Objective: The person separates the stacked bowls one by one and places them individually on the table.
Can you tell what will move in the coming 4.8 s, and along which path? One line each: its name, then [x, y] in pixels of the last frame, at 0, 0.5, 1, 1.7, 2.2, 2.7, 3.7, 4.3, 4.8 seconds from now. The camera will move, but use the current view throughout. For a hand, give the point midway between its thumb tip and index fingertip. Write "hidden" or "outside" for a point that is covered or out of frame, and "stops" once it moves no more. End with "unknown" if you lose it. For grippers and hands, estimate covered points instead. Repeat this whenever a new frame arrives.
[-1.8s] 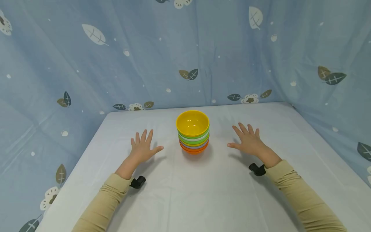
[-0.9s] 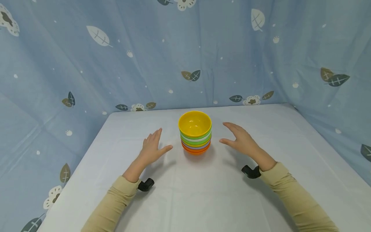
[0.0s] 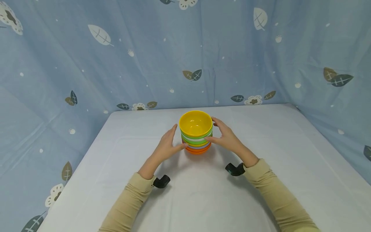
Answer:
yellow plastic bowl: [196, 123] [195, 123] [195, 123] [198, 119] [205, 113] [218, 110] [247, 116] [253, 119] [255, 122]
right hand: [207, 128] [200, 124] [199, 124] [202, 119] [211, 113] [224, 110] [251, 116] [258, 121] [258, 124]

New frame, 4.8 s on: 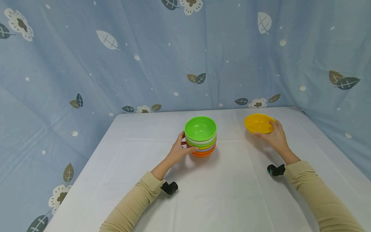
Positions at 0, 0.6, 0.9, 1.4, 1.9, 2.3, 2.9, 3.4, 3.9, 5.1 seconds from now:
right hand: [263, 127] [264, 129] [265, 129] [267, 130] [261, 124] [249, 120] unknown

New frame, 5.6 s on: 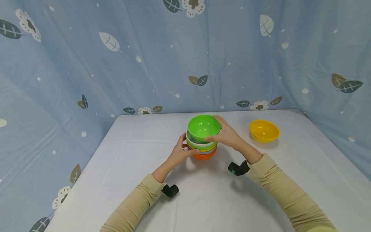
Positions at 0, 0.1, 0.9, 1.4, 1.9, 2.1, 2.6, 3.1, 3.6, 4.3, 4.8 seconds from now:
green plastic bowl: [204, 128] [205, 126] [213, 114] [222, 113] [228, 120] [229, 122] [228, 127] stops
right hand: [208, 127] [209, 126] [216, 114] [224, 112] [230, 120] [232, 123] [231, 128] [229, 130] [230, 133] [229, 133] [218, 136]

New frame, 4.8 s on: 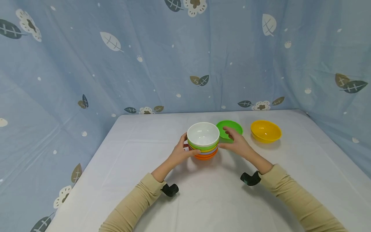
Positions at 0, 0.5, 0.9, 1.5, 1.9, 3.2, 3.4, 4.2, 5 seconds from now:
white plastic bowl: [203, 134] [203, 134] [203, 134] [203, 133] [199, 127] [178, 122] [179, 124] [180, 130] [184, 129]
left hand: [193, 141] [192, 138] [195, 135] [197, 133] [192, 126] [172, 122] [172, 125] [174, 131] [175, 131]
right hand: [220, 136] [212, 139] [211, 140] unknown

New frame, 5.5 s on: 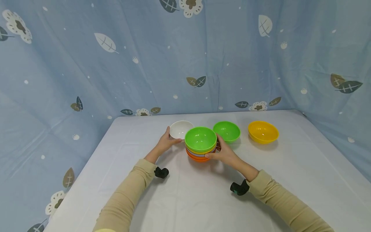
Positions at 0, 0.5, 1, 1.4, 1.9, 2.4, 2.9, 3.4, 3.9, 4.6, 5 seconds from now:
green plastic bowl: [201, 139] [201, 139] [201, 139] [201, 139] [201, 139] [203, 141] [203, 140] [202, 139] [198, 138] [179, 128] [169, 127]
left hand: [173, 133] [170, 134] [169, 135] [176, 139] [189, 140] [193, 139] [195, 139] [195, 138] [191, 135] [170, 126] [161, 126]

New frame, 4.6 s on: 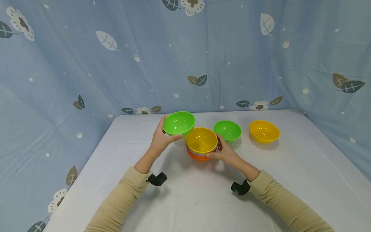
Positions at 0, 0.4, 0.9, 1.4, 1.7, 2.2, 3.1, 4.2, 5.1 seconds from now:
green plastic bowl: [179, 124] [169, 124] [160, 125] [156, 129] [154, 131] [152, 133] [154, 136] [152, 133] [151, 131]
left hand: [171, 124] [162, 124] [152, 126] [148, 129] [146, 131] [144, 133] [146, 136] [144, 135] [143, 134]

